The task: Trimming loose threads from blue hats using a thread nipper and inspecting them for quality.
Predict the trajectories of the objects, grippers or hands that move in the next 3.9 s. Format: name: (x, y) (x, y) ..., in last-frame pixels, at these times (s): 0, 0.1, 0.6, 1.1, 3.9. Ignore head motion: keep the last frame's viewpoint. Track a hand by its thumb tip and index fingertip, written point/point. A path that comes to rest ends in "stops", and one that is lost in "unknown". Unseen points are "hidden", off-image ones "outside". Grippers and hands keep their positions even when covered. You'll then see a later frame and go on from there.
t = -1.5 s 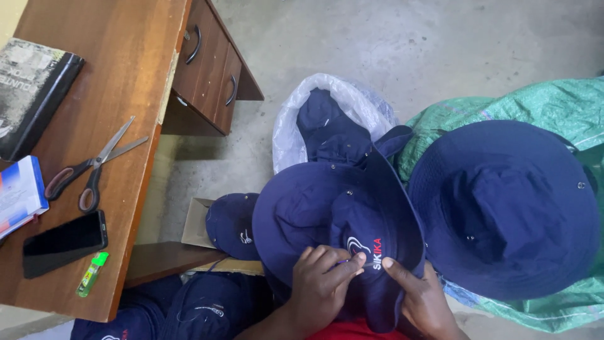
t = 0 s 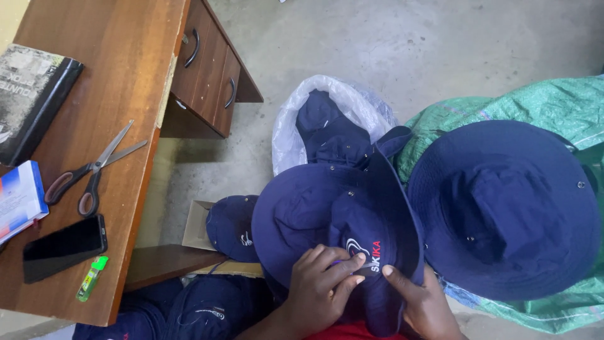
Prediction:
navy bucket hat with logo: (376, 236) (375, 237) (373, 237) (376, 236) (497, 206)
navy bucket hat with logo: (302, 220) (302, 220) (302, 220) (302, 220) (336, 240)
purple thread nipper: (353, 269) (353, 269) (357, 268) (357, 269) (335, 228)
left hand: (361, 275)/(362, 259) (361, 275)/(363, 259) (362, 268)/(364, 260) (362, 267)/(364, 260) (349, 226)/(338, 231)
right hand: (385, 268)/(382, 250) (384, 268)/(379, 249) (382, 269)/(375, 246) (384, 269)/(378, 245) (602, 303)/(587, 267)

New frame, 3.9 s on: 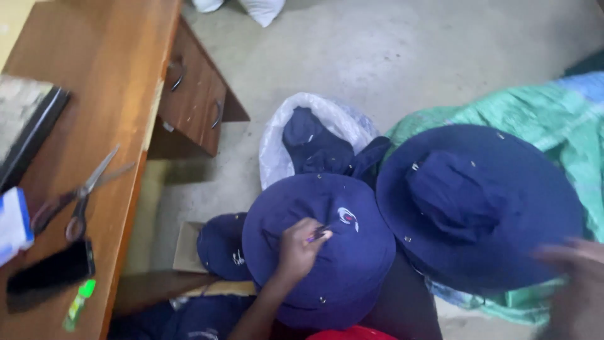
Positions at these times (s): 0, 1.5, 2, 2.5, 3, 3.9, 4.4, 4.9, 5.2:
navy bucket hat with logo: (321, 247) (358, 233) (357, 234) (360, 234) (358, 236) (355, 237) (362, 234) (377, 220) (356, 233)
purple thread nipper: (318, 235) (332, 271) (334, 274) (333, 275) (334, 277) (335, 273) (303, 262) (303, 308) (301, 283)
left hand: (331, 233)/(322, 238) (344, 278)/(339, 256) (342, 281)/(340, 258) (343, 284)/(342, 260) (341, 282)/(343, 263) (339, 273)/(342, 262) (320, 262)/(327, 241) (324, 324)/(355, 315) (287, 258)/(294, 236)
right hand: (560, 285)/(544, 253) (362, 254)/(357, 228) (361, 259)/(357, 232) (358, 265)/(359, 228) (357, 265)/(355, 231) (353, 265)/(348, 239) (361, 258)/(352, 228) (383, 242)/(371, 249) (356, 264)/(358, 230)

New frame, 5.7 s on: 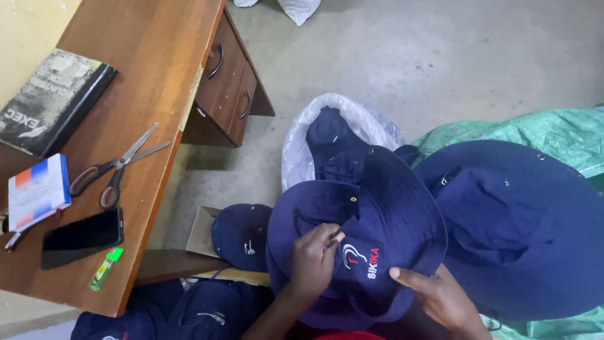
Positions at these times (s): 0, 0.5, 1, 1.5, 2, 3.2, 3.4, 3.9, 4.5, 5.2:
purple thread nipper: (328, 244) (355, 272) (351, 276) (351, 274) (350, 273) (354, 270) (355, 269) (360, 277) stops
left hand: (339, 235)/(340, 233) (362, 282)/(368, 254) (358, 285)/(360, 263) (358, 281)/(362, 260) (359, 280)/(364, 261) (363, 277)/(365, 261) (362, 275)/(368, 261) (365, 284)/(371, 263) stops
right hand: (392, 272)/(383, 244) (389, 262)/(377, 239) (386, 260)/(375, 240) (386, 261)/(376, 240) (385, 260)/(380, 235) (387, 261)/(376, 241) (389, 261)/(376, 243) (393, 265)/(389, 237) stops

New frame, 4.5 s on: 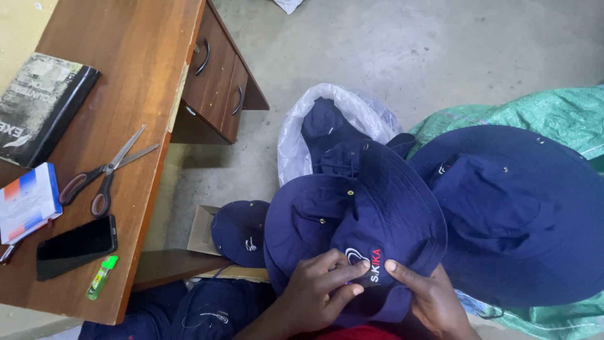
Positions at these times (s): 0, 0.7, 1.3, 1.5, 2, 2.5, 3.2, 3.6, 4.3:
navy bucket hat with logo: (388, 233) (388, 232) (387, 231) (388, 232) (387, 233) (389, 233) (383, 239) (479, 222) (518, 200)
navy bucket hat with logo: (305, 225) (305, 225) (305, 225) (305, 225) (305, 225) (305, 225) (305, 225) (305, 225) (336, 243)
purple thread nipper: (353, 280) (353, 279) (355, 277) (354, 279) (359, 277) (359, 277) (319, 275) (296, 274) (345, 228)
left hand: (360, 287)/(368, 265) (358, 284)/(367, 263) (362, 284)/(366, 262) (359, 285)/(366, 264) (365, 280)/(368, 268) (365, 279)/(369, 268) (342, 310)/(358, 304) (308, 260)/(311, 232) (357, 229)/(350, 226)
right hand: (388, 263)/(386, 236) (388, 264)/(384, 234) (388, 265)/(386, 235) (388, 264)/(379, 238) (387, 264)/(383, 236) (387, 266)/(383, 236) (387, 264)/(374, 244) (461, 280)/(455, 270) (438, 278)/(425, 274)

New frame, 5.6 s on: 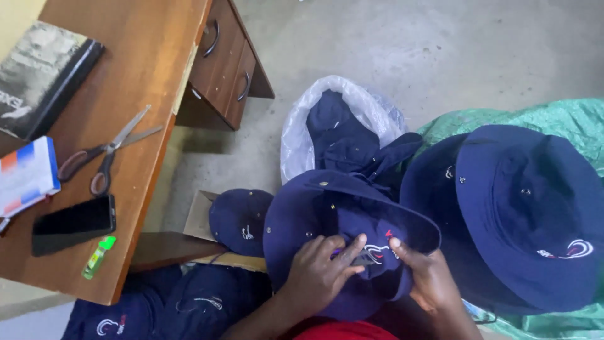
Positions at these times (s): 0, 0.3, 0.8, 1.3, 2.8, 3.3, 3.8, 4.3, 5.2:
navy bucket hat with logo: (363, 241) (366, 239) (367, 238) (366, 238) (371, 239) (375, 238) (375, 237) (375, 238) (382, 234)
purple thread nipper: (355, 258) (357, 257) (357, 255) (358, 254) (367, 258) (350, 251) (358, 258) (355, 255) (366, 265)
left hand: (363, 266)/(364, 237) (369, 263)/(368, 243) (365, 263)/(368, 242) (369, 258)/(370, 242) (376, 261)/(378, 244) (361, 250)/(361, 232) (369, 263)/(369, 242) (367, 259)/(368, 238) (374, 271)/(374, 249)
right hand: (389, 242)/(387, 224) (387, 245)/(386, 225) (387, 245)/(387, 223) (384, 245)/(383, 221) (391, 247)/(390, 224) (407, 245)/(395, 220) (397, 244)/(387, 222) stops

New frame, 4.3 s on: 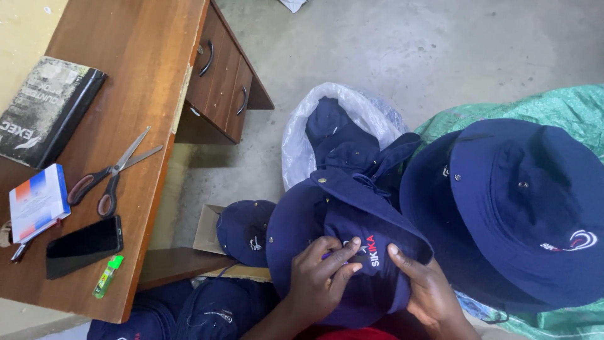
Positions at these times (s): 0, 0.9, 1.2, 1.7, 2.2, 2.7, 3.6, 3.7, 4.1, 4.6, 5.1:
purple thread nipper: (346, 259) (358, 268) (358, 269) (357, 268) (353, 267) (361, 267) (362, 269) (364, 267) stops
left hand: (359, 262)/(358, 241) (366, 273)/(364, 252) (366, 274)/(365, 252) (368, 274)/(366, 253) (368, 270)/(367, 254) (371, 267)/(372, 255) (369, 272)/(368, 254) (373, 274)/(370, 257) (370, 271)/(364, 253) stops
right hand: (387, 247)/(374, 225) (386, 248)/(389, 225) (386, 248)/(386, 228) (388, 248)/(390, 227) (391, 250)/(394, 229) (395, 246)/(398, 236) (391, 252)/(400, 252) (390, 254)/(397, 251) (391, 251)/(396, 240) (395, 250)/(401, 241) (394, 250)/(400, 245)

